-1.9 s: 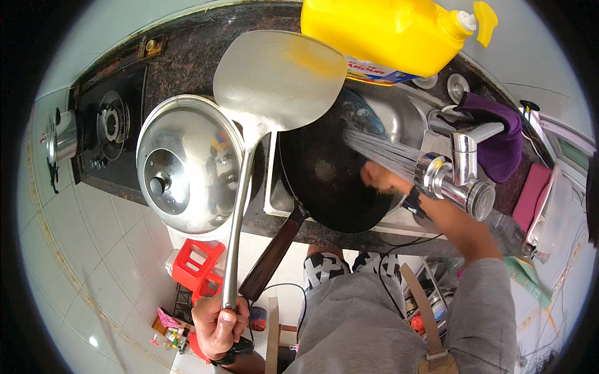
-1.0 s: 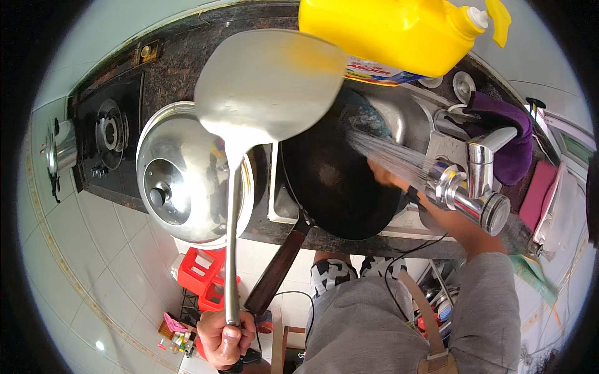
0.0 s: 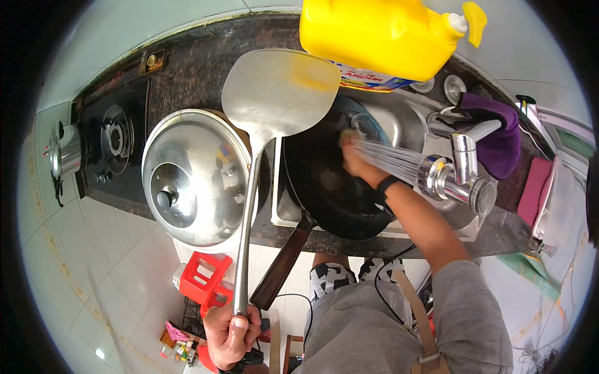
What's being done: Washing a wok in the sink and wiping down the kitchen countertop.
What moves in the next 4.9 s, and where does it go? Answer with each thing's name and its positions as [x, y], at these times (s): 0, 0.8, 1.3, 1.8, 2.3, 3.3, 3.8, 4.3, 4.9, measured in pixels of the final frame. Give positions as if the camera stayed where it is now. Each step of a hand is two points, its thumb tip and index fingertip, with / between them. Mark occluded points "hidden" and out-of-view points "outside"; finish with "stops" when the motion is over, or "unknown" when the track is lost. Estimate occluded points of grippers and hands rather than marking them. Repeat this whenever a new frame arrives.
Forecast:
metal spatula with wooden grip: [257, 151] [254, 152] [269, 151] [253, 147] [246, 144] [259, 139] [245, 137] [233, 135] [218, 136]
tan scrubbing sponge: [347, 137] [318, 179] [359, 166] [347, 159] [334, 158] [388, 198] hidden hidden [326, 144]
left hand: [237, 319]/[256, 325] [239, 319]/[255, 326] [240, 318]/[255, 324] [239, 318]/[255, 325] [232, 318]/[253, 329] [236, 313]/[256, 328] [232, 312]/[254, 327] stops
right hand: [344, 155]/[341, 143] [322, 180]/[315, 169] [361, 181]/[354, 173] [357, 162]/[353, 157] [338, 175]/[333, 172] [380, 195]/[377, 192] [368, 173]/[369, 171] [353, 154]/[350, 147] [329, 152]/[328, 150]

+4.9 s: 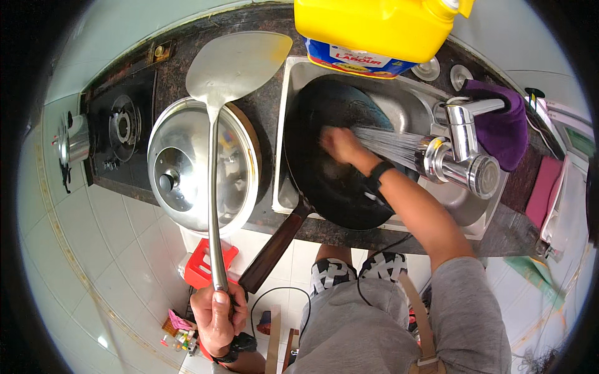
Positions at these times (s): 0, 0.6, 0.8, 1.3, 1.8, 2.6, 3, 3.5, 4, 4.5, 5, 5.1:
metal spatula with wooden grip: [213, 123] [198, 138] [199, 136] [202, 136] [211, 133] [209, 132] [210, 138] [220, 137] [240, 127] [239, 129] [260, 126] [259, 124]
tan scrubbing sponge: [327, 137] [311, 203] [330, 218] [348, 211] [378, 188] [320, 141] [324, 178] [337, 179] [336, 179] [299, 135] [363, 152] [355, 165]
left hand: [216, 289]/[242, 307] [210, 297]/[237, 309] [211, 297]/[239, 307] [211, 298]/[238, 310] [215, 293]/[240, 307] [218, 292]/[242, 310] [217, 296]/[241, 312] [218, 297]/[242, 313] [222, 294]/[245, 311] [221, 292]/[244, 311] [234, 287]/[249, 303] [233, 288]/[249, 304]
right hand: [330, 144]/[329, 142] [314, 200]/[307, 198] [324, 213]/[321, 210] [347, 211]/[343, 210] [368, 180]/[367, 178] [334, 152]/[333, 149] [329, 178]/[323, 177] [334, 174]/[334, 172] [333, 179]/[332, 176] [310, 177]/[294, 145] [362, 172]/[363, 157] [354, 191]/[354, 182]

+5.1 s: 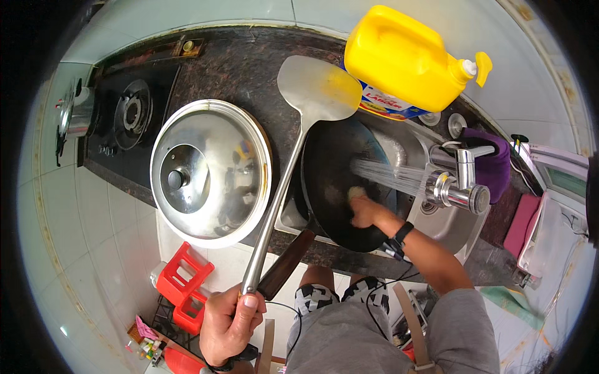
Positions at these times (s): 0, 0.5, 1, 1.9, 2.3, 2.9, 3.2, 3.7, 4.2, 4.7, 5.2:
metal spatula with wooden grip: [301, 137] [279, 135] [263, 134] [288, 180] [312, 250] [380, 257] [369, 262] [364, 254] [350, 229] [369, 217] [417, 205]
tan scrubbing sponge: [356, 194] [364, 189] [362, 184] [378, 204] [441, 217] [440, 216] [437, 201] [495, 158] [493, 151] stops
left hand: [249, 293]/[257, 312] [243, 293]/[254, 314] [233, 290]/[250, 317] [249, 332]/[249, 317] [266, 363]/outside [332, 330]/[336, 332] [339, 322]/[342, 325] [339, 314]/[342, 317] [334, 280]/[339, 285] [361, 251]/[366, 257] [385, 197]/[387, 200]
right hand: [352, 218]/[352, 210] [359, 213]/[361, 201] [359, 203]/[362, 188] [374, 211]/[373, 202] [424, 222]/[430, 212] [422, 204]/[419, 204] [430, 199]/[429, 197] [480, 165]/[482, 163] [386, 192]/[382, 186] [379, 163]/[377, 171] [413, 215]/[413, 217]

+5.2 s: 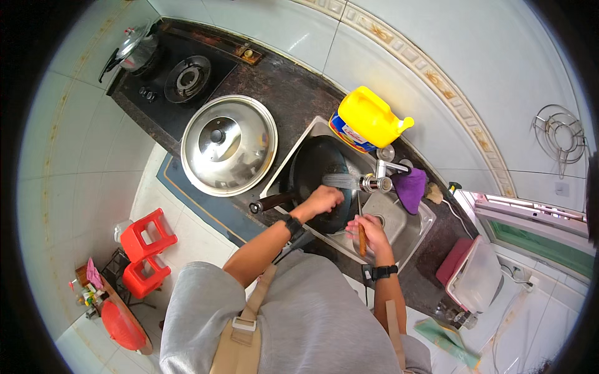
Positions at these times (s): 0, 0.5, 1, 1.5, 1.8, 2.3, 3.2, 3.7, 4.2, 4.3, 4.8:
metal spatula with wooden grip: [359, 210] [356, 238] [380, 240] [389, 254] [388, 262] [385, 254] [382, 246] [393, 264] [395, 266] [393, 262] [386, 254]
black wok with wooden handle: [322, 181] [322, 181] [322, 181] [322, 181] [322, 181] [322, 181] [313, 184] [311, 182] [319, 186] [317, 186] [305, 188]
left hand: [338, 198]/[339, 202] [352, 177]/[354, 179] [345, 173]/[350, 178] [350, 186]/[349, 190] [377, 202]/[380, 201] [377, 207]/[373, 208] [266, 211]/[257, 190] [260, 198]/[251, 204] [283, 216]/[278, 214] [281, 232]/[275, 234] [273, 311]/[268, 310]
right hand: [355, 216]/[355, 219] [363, 262]/[362, 264] [390, 270]/[395, 270] [387, 277]/[382, 284] [383, 284]/[378, 290] [384, 278]/[380, 284] [385, 270]/[383, 273] [386, 287]/[380, 290] [389, 285]/[382, 287] [388, 282]/[381, 284] [386, 273]/[380, 277]

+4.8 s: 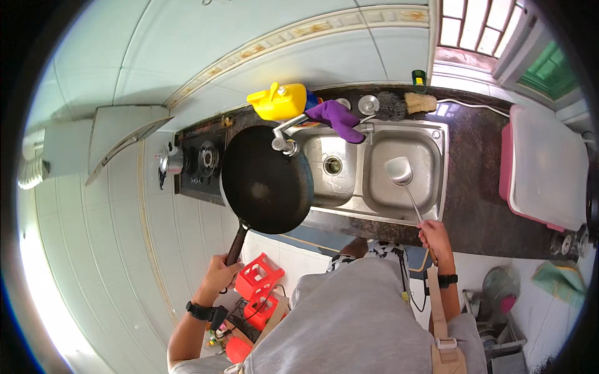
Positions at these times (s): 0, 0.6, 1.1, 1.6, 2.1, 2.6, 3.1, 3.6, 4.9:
metal spatula with wooden grip: [412, 199] [409, 213] [403, 245] [304, 220] [214, 200] [208, 176] [207, 168] [210, 168] [197, 174]
black wok with wooden handle: [267, 180] [269, 200] [265, 232] [234, 237] [192, 214] [182, 179] [188, 164] [193, 161] [192, 161]
left hand: [243, 266]/[239, 266] [251, 281]/[249, 281] [277, 306]/[273, 304] [258, 310]/[256, 308] [221, 270]/[219, 271] [199, 230]/[199, 229] [199, 213]/[199, 213] [204, 210]/[203, 209] [201, 194]/[199, 191]
right hand: [423, 221]/[418, 228] [419, 237]/[414, 243] [401, 274]/[401, 274] [320, 264]/[327, 258] [236, 215]/[235, 207] [218, 189]/[219, 182] [212, 181]/[215, 173] [214, 181]/[217, 174] [241, 183]/[241, 173]

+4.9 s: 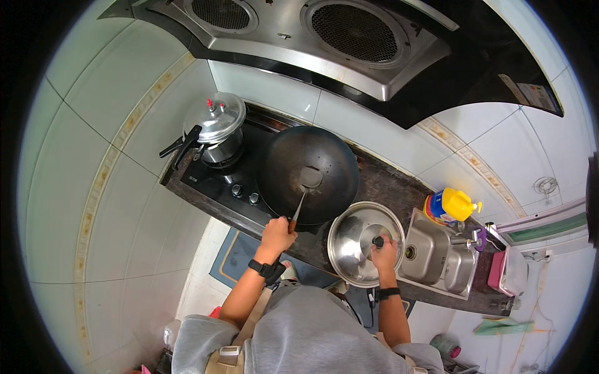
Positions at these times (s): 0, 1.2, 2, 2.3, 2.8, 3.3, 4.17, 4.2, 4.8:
metal spatula with wooden grip: [302, 199] [333, 216] [354, 187] [419, 270] [425, 285] [436, 269] [319, 202] [317, 203] [303, 208]
left hand: [295, 234]/[285, 226] [294, 245]/[289, 249] [273, 236]/[267, 233] [347, 251]/[341, 236] [367, 251]/[371, 233] [369, 248]/[371, 232] [384, 246]/[387, 233] [384, 246]/[387, 233] [373, 243]/[375, 233]
right hand: [373, 247]/[381, 236] [362, 235]/[358, 224] [359, 233]/[363, 220] [402, 297]/[402, 289] [409, 308]/[406, 303] [427, 300]/[422, 292] [345, 223]/[344, 215] [342, 224]/[342, 215] [343, 249]/[338, 238]

